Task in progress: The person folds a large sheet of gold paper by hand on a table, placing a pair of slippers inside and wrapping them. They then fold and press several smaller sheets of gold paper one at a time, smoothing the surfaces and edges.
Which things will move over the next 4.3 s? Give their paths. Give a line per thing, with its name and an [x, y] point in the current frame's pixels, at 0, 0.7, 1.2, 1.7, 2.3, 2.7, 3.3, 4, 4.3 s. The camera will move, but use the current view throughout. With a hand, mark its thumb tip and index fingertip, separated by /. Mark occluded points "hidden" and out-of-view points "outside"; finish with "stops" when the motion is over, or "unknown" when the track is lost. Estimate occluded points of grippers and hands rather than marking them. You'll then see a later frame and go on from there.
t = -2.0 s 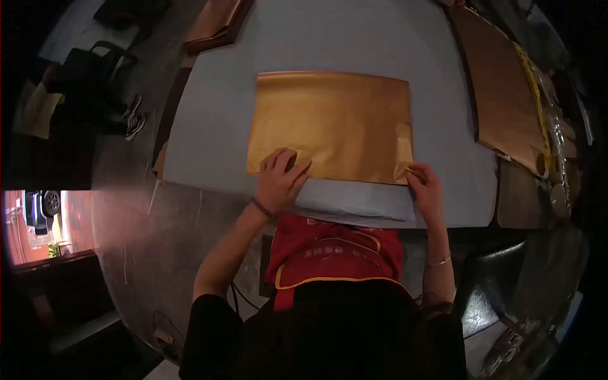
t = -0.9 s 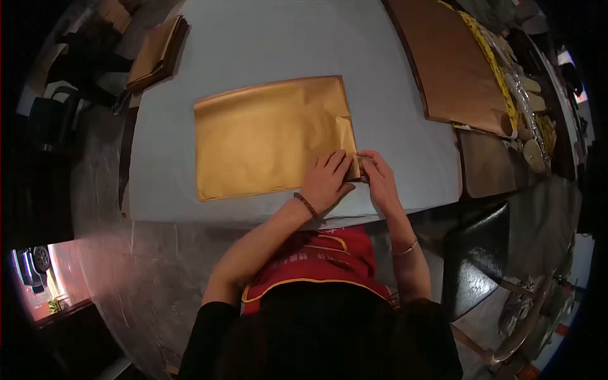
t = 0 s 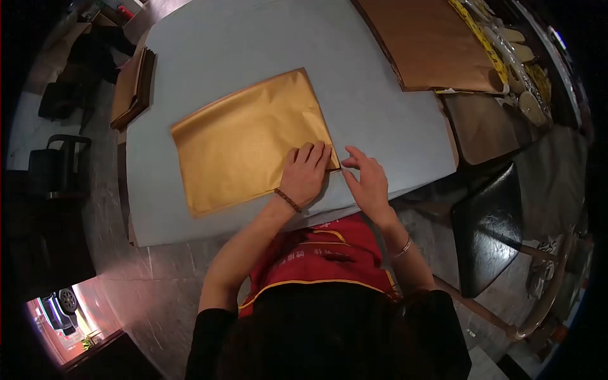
folded gold paper sheet: [252, 143] [255, 141] [255, 142] [255, 142] [250, 141] [248, 140] [248, 142] [241, 148] [237, 149]
left hand: [322, 168]/[327, 146] [328, 173]/[332, 158] [328, 173]/[335, 159] [329, 175]/[334, 160] [332, 177]/[335, 160] [325, 159]/[327, 155] [318, 106]/[303, 84] [284, 102]/[262, 85] [276, 104]/[262, 85]
right hand: [345, 172]/[348, 148] [345, 170]/[352, 148] [345, 169]/[351, 149] [348, 165]/[351, 149] [342, 160]/[339, 148] [339, 163]/[331, 153] [338, 166]/[330, 161] [338, 162]/[331, 160] [255, 95]/[254, 83]

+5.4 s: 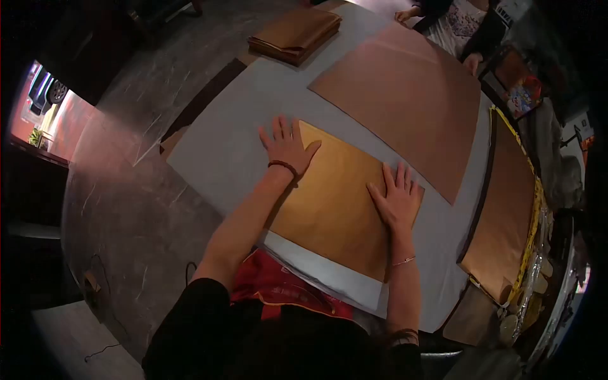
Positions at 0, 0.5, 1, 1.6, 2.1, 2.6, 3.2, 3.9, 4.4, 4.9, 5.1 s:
left hand: [316, 143]/[292, 119] [370, 180]/[356, 147] [319, 148]/[300, 121] [329, 233]/[320, 200] [379, 207]/[375, 174] [367, 175]/[362, 148] [336, 156]/[334, 130] unknown
right hand: [370, 186]/[387, 165] [371, 184]/[386, 163] [370, 186]/[387, 165] [370, 185]/[386, 164] [373, 188]/[388, 167] [373, 188]/[391, 166] [371, 190]/[388, 167] [330, 169]/[341, 148] [393, 192]/[410, 179] [396, 193]/[415, 181] [396, 193]/[415, 180]

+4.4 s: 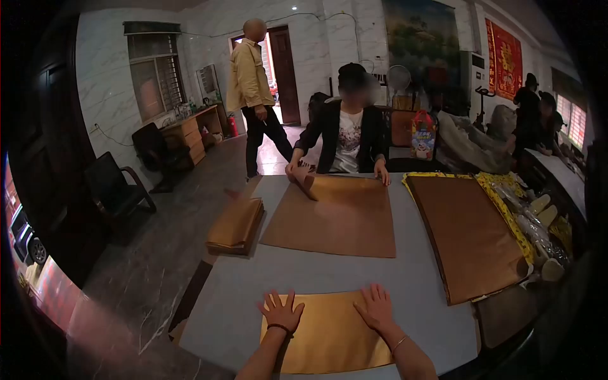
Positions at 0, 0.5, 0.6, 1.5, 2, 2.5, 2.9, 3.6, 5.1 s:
folded gold paper sheet: [326, 332] [327, 333] [327, 333] [326, 332] [327, 332] [325, 333] [325, 333] [322, 336] [305, 343]
right hand: [354, 305]/[362, 288] [357, 304]/[368, 287] [357, 305]/[367, 286] [349, 362]/[353, 342] [350, 360]/[355, 342] [345, 311]/[347, 295] [352, 310]/[355, 292] unknown

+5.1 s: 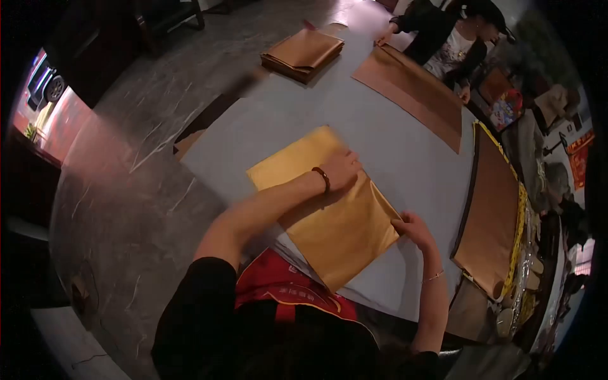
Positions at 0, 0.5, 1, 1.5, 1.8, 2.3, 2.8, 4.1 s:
folded gold paper sheet: [325, 209] [342, 222] [356, 233] [363, 238] [355, 222] [349, 216] [347, 221] [356, 239]
left hand: [351, 176]/[350, 171] [303, 286]/[328, 271] [321, 264]/[332, 259] [319, 250]/[336, 244] [316, 220]/[319, 217] [313, 211]/[314, 212] [305, 207]/[305, 212] [316, 219]/[311, 187]
right hand: [392, 222]/[393, 223] [400, 257]/[404, 243] [402, 276]/[402, 262] [404, 274]/[412, 256] [389, 259]/[388, 248] [394, 239]/[389, 239] [378, 263]/[398, 241] [387, 267]/[391, 261]

